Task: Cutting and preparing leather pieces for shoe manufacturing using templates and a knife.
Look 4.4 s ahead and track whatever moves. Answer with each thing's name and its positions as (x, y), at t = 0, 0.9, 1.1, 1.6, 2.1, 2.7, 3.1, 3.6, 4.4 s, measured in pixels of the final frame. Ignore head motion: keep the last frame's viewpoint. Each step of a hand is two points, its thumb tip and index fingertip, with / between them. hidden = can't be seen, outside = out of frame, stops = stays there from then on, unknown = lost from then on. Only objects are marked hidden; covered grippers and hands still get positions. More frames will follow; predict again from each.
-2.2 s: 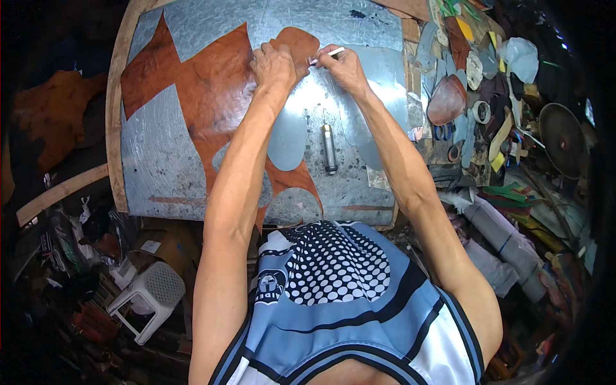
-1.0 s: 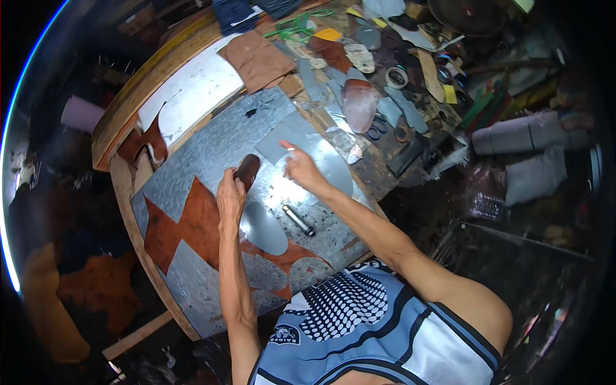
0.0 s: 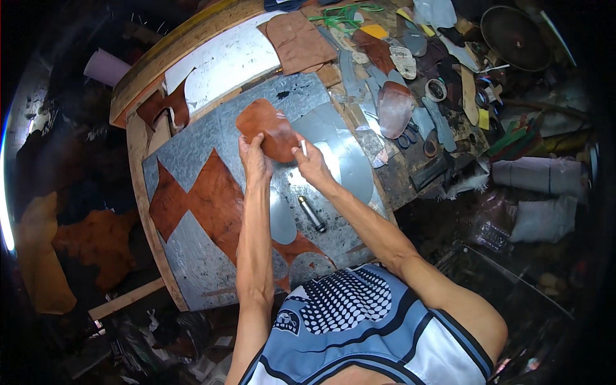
rounded orange-brown leather cutout: (269, 129) (315, 100) (323, 93) (318, 94) stops
stack of glossy brown leather cutouts: (395, 109) (395, 109) (395, 109) (395, 109) (393, 112) (347, 100) (264, 166) (264, 157) (260, 155)
white marking pen: (304, 149) (344, 108) (354, 100) (340, 102) (406, 94) (380, 82) (303, 135) (293, 159) (296, 145)
left hand: (263, 132)/(252, 123) (258, 176)/(248, 165) (277, 215)/(255, 199) (296, 231)/(274, 214) (295, 231)/(273, 213) (302, 183)/(272, 161) (256, 161)/(248, 151) (271, 167)/(254, 150) (266, 167)/(260, 164)
right hand: (295, 148)/(295, 135) (333, 111)/(331, 109) (340, 104)/(340, 103) (331, 107)/(331, 103) (397, 99)/(410, 94) (360, 89)/(364, 82) (296, 122)/(293, 136) (286, 161)/(284, 160) (286, 147)/(285, 150)

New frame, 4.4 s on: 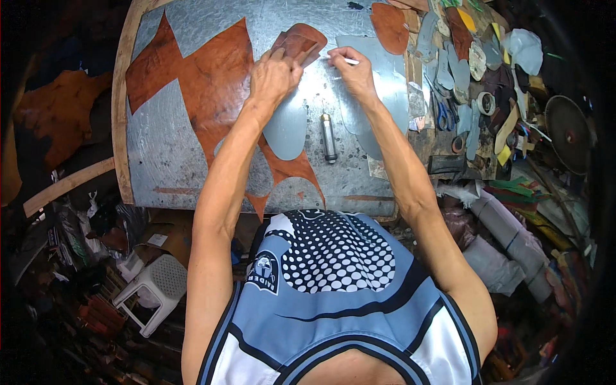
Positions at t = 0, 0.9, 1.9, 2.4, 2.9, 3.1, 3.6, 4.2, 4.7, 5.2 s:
stack of glossy brown leather cutouts: (298, 48) (302, 44) (312, 39) (328, 50) (395, 28) stops
white marking pen: (344, 60) (346, 47) (341, 38) (354, 44) (412, 59) (411, 59) (443, 109) (438, 119) stops
metal-handled cutting knife: (328, 137) (328, 137) (328, 137) (328, 137) (328, 137) (328, 137) (328, 137) (328, 137) (324, 123) (337, 120)
small grey oval template: (286, 129) (286, 129) (286, 129) (286, 129) (286, 129) (286, 129) (286, 129) (286, 129) (286, 129) (298, 121)
left hand: (297, 64)/(289, 58) (301, 48)/(291, 48) (288, 47)/(284, 30) (298, 46)/(302, 35) (287, 54)/(276, 24) (279, 62)/(264, 34) (207, 123)/(192, 111) (195, 130)/(190, 122) (290, 148)/(275, 114) (288, 151)/(275, 117)
right hand: (332, 56)/(326, 58) (337, 42)/(330, 47) (325, 37)/(319, 28) (347, 45)/(341, 35) (396, 49)/(398, 51) (396, 48)/(397, 50) (435, 99)/(434, 96) (335, 131)/(352, 111) (323, 130)/(333, 118) (325, 117)/(326, 114)

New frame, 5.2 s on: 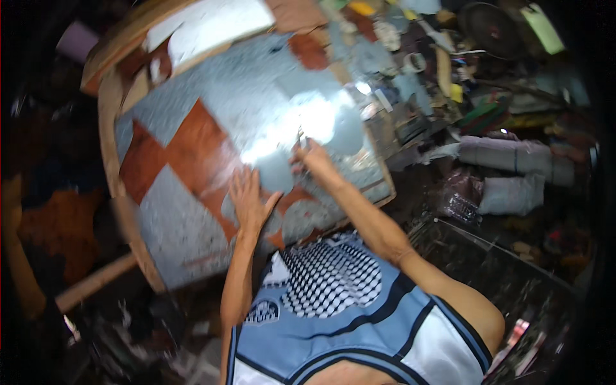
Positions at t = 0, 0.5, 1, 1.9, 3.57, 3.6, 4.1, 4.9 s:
metal-handled cutting knife: (302, 146) (320, 112) (419, 16) (315, 113) (317, 187) stops
small grey oval template: (272, 162) (295, 118) (401, 14) hidden hidden hidden hidden hidden
large angular brown leather sheet: (200, 154) (200, 154) (200, 154) (204, 160) (226, 189) (226, 189) (223, 191) (232, 188)
left hand: (278, 194)/(254, 171) (271, 202)/(248, 176) (265, 210)/(241, 186) (294, 197)/(269, 176) (230, 227)/(208, 212) (228, 223)/(206, 209) (259, 169)/(236, 151) (205, 197)/(186, 182)
right hand: (292, 150)/(293, 148) (310, 130)/(316, 129) (407, 25)/(411, 26) (308, 130)/(317, 96) (319, 167)/(322, 161) (318, 166)/(322, 161) (315, 163)/(318, 161) (321, 156)/(324, 154)

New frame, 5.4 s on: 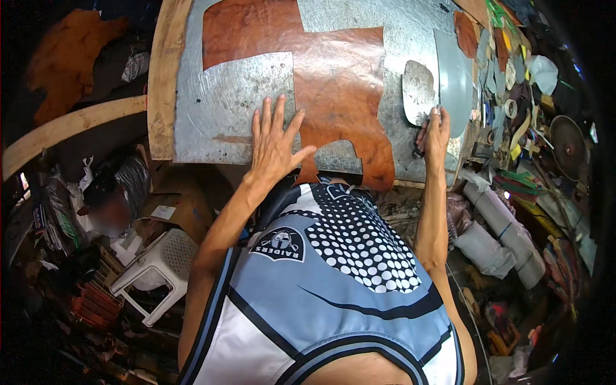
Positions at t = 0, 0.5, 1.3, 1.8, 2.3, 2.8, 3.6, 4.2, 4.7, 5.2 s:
metal-handled cutting knife: (423, 140) (321, 150) (313, 142) (335, 161) (380, 161) (311, 107) (319, 152) (322, 154) (401, 145) (397, 161)
large angular brown leather sheet: (337, 82) (337, 82) (337, 82) (337, 82) (331, 86) (334, 87) (332, 97) (332, 97) (332, 97) (333, 84)
small brown leather trimming: hidden hidden hidden hidden hidden (307, 160) (314, 170) (315, 170) (300, 195) hidden
left hand: (311, 147)/(301, 111) (302, 145)/(301, 123) (302, 143)/(301, 123) (305, 145)/(301, 119) (305, 175)/(304, 152) (314, 181)/(317, 174) (306, 153)/(297, 136) (306, 153)/(300, 133) (298, 188)/(285, 173) (364, 175)/(358, 168)
right hand: (432, 111)/(434, 107) (327, 157)/(318, 138) (320, 151)/(312, 129) (344, 169)/(333, 149) (379, 169)/(379, 149) (313, 115)/(314, 100) (332, 156)/(318, 143) (340, 161)/(325, 146) (395, 153)/(394, 135) (389, 164)/(398, 146)

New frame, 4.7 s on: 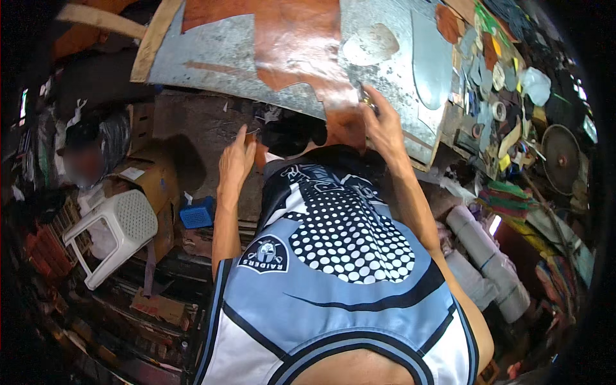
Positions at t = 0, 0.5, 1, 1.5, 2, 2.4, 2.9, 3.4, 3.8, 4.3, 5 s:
metal-handled cutting knife: (368, 99) (365, 124) (377, 82) (384, 95) (378, 123) (435, 100) (402, 132) (398, 125) (399, 128) (400, 132) (398, 119)
large angular brown leather sheet: (298, 40) (303, 35) (301, 21) (300, 33) (299, 37) (341, 22) (372, 56) (365, 60) (375, 66) (378, 53) (373, 47)
forked brown leather offcut: hidden outside outside outside outside outside outside outside outside (318, 20) (284, 38)
small pointed brown leather trimming: hidden hidden hidden (316, 143) (328, 165) (292, 143) hidden hidden hidden hidden hidden
left hand: (256, 142)/(247, 126) (329, 141)/(325, 137) (340, 124)/(334, 122) (337, 118)/(328, 109) (351, 146)/(336, 152) (302, 166)/(291, 170) (285, 57)/(285, 59) outside (310, 19)/(317, 25) (279, 21)/(264, 21) (256, 67)/(239, 66)
right hand: (360, 106)/(361, 90) (356, 126)/(367, 109) (373, 89)/(377, 86) (371, 98)/(373, 92) (368, 121)/(370, 116) (416, 87)/(413, 95) (403, 106)/(399, 118) (393, 115)/(399, 122) (394, 114)/(400, 120) (398, 108)/(403, 115) (397, 93)/(392, 96)

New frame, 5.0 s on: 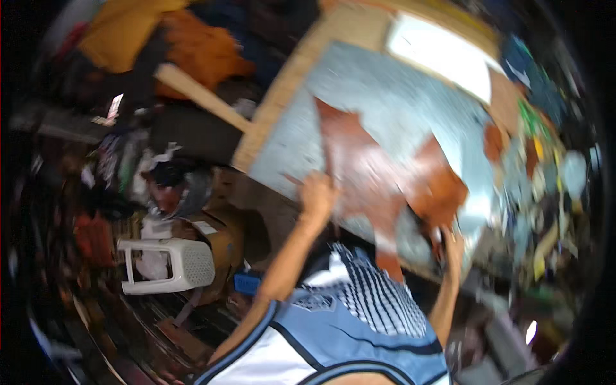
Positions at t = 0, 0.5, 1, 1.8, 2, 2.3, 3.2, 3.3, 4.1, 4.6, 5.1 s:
metal-handled cutting knife: (443, 245) (450, 242) (479, 234) (183, 197) (255, 201) (314, 202) (481, 251) (488, 247) hidden hidden hidden
large angular brown leather sheet: (431, 183) (436, 187) (347, 191) (136, 220) (146, 207) stops
forked brown leather offcut: (364, 178) (368, 175) (305, 190) (138, 211) (146, 198) stops
left hand: (339, 188)/(326, 183) (348, 169)/(338, 158) (316, 187)/(315, 185) (157, 220)/(149, 225) (203, 209)/(193, 209) (272, 217)/(268, 205) (224, 214)/(225, 209) unknown
right hand: (445, 223)/(442, 224) (449, 227)/(449, 231) (470, 225)/(470, 218) (183, 202)/(180, 195) (250, 211)/(251, 204) (305, 207)/(316, 207) (478, 253)/(486, 247) (484, 250)/(493, 245) (500, 226)/(498, 228) (223, 183)/(221, 173) (276, 180)/(282, 179)

